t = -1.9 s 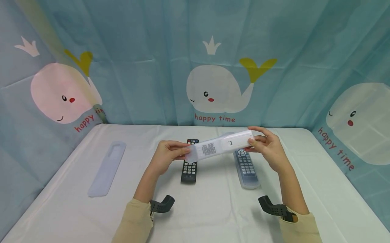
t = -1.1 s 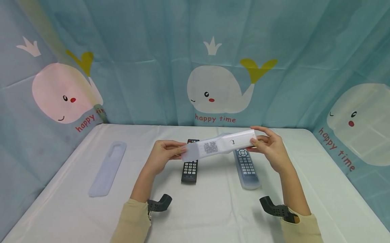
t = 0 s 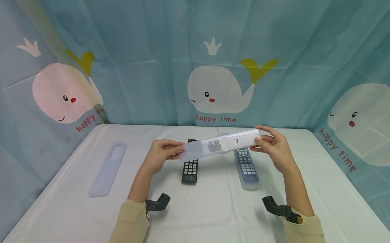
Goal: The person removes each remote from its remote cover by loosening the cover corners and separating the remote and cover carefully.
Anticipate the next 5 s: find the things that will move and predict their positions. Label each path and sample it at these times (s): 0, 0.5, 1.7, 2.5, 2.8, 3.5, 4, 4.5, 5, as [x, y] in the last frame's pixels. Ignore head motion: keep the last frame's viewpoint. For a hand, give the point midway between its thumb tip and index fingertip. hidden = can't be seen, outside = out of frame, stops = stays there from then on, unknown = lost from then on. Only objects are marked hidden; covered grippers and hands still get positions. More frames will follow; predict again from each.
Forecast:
translucent silicone remote cover: [207, 147] [204, 147] [200, 147] [198, 148] [198, 148] [197, 155] [191, 160] stops
left hand: [178, 148] [176, 148] [172, 147] [170, 147] [171, 148] [187, 154] stops

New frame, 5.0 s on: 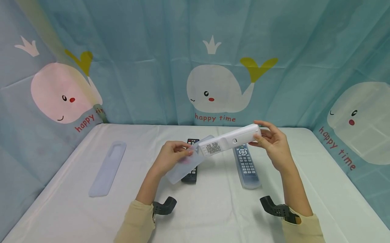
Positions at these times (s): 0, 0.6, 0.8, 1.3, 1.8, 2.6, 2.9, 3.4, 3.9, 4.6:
white remote control: [229, 140] [236, 135] [237, 135] [236, 136] [235, 138] [232, 139] [230, 139] [226, 142] stops
translucent silicone remote cover: [190, 159] [182, 154] [179, 154] [178, 154] [175, 152] [169, 155] [165, 156] [157, 159] [153, 162] [148, 163]
left hand: [188, 152] [177, 147] [175, 146] [174, 146] [171, 144] [164, 146] [159, 148] [152, 151] [148, 154] [142, 154]
right hand: [249, 129] [259, 125] [259, 125] [258, 126] [254, 126] [244, 130] [240, 132] [234, 139] [231, 141] [231, 142]

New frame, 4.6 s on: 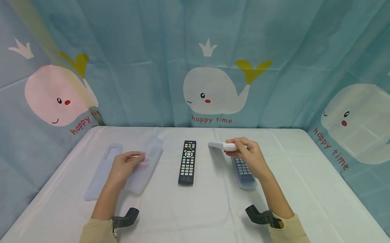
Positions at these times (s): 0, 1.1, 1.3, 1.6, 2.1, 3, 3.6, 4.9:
white remote control: [222, 146] [216, 153] [215, 154] [215, 156] [215, 161] stops
translucent silicone remote cover: [144, 165] [136, 165] [135, 165] [134, 165] [132, 167] stops
left hand: [138, 156] [130, 158] [128, 159] [126, 159] [124, 161] [120, 161] [121, 157] [128, 150]
right hand: [227, 143] [218, 153] [217, 155] [216, 160] [214, 166] [215, 168] [216, 169] [225, 158]

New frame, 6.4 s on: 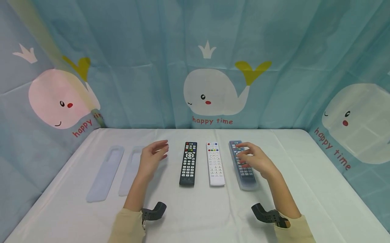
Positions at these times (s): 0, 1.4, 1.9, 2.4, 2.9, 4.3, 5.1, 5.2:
left hand: [162, 145] [205, 144] [216, 146] [226, 150] [231, 155] [235, 163] [234, 156] [234, 155]
right hand: [235, 152] [244, 147] [247, 147] [248, 148] [247, 151] [245, 158] [247, 155] [247, 154]

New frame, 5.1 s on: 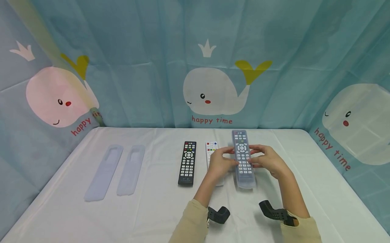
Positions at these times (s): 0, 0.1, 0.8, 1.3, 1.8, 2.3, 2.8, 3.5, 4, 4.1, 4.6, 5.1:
dark remote in translucent cover: [243, 159] [243, 159] [242, 154] [241, 153] [241, 152] [242, 150] [245, 147] [244, 151] [242, 153] stops
left hand: [234, 156] [234, 155] [230, 149] [230, 147] [230, 143] [230, 141] [235, 145] [235, 147] stops
right hand: [246, 155] [246, 154] [245, 148] [245, 147] [246, 145] [248, 143] [247, 144] [246, 145] stops

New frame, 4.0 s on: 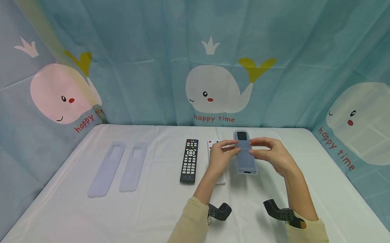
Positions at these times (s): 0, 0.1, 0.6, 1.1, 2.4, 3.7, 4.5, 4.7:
left hand: [236, 146] [236, 147] [236, 146] [235, 146] [235, 144] [238, 135] stops
right hand: [247, 147] [246, 147] [246, 147] [246, 146] [247, 141] [250, 135] stops

